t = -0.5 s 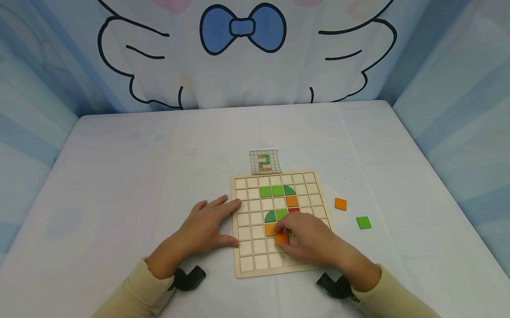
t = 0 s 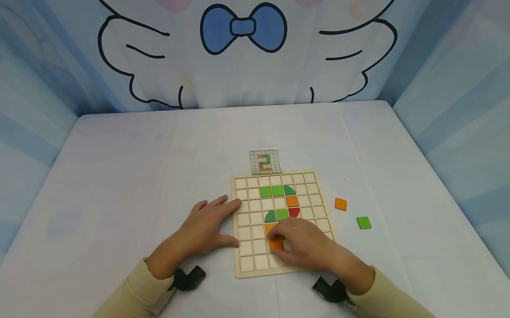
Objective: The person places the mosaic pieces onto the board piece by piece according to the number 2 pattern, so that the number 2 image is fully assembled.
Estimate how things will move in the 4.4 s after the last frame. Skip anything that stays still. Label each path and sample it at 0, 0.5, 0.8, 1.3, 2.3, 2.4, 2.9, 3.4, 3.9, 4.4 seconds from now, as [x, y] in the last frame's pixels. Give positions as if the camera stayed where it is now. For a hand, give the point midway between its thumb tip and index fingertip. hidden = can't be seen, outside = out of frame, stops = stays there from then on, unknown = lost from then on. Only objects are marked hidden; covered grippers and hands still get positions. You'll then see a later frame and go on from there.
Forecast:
right hand: [274, 243] [272, 245] [272, 243] [272, 244] [315, 209] [322, 205] [340, 199] stops

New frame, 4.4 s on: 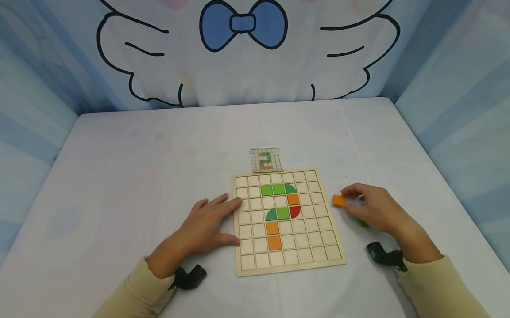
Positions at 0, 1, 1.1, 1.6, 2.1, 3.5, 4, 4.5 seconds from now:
orange square tile: [339, 201] [315, 220] [314, 221] [303, 231] [294, 237] [289, 241] stops
right hand: [343, 200] [319, 217] [318, 218] [308, 229] [299, 234] [292, 238] [291, 240] [301, 229]

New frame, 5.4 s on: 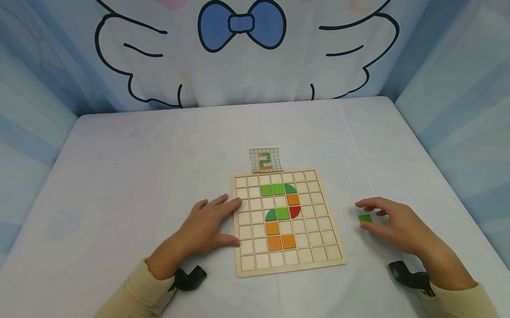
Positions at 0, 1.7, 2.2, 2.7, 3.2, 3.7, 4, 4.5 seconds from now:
green square tile: [365, 220] [356, 217] [335, 220] [318, 229] [308, 236] [302, 240] [302, 240] hidden
right hand: [357, 214] [354, 214] [333, 218] [317, 228] [309, 235] [304, 239] [304, 239] unknown

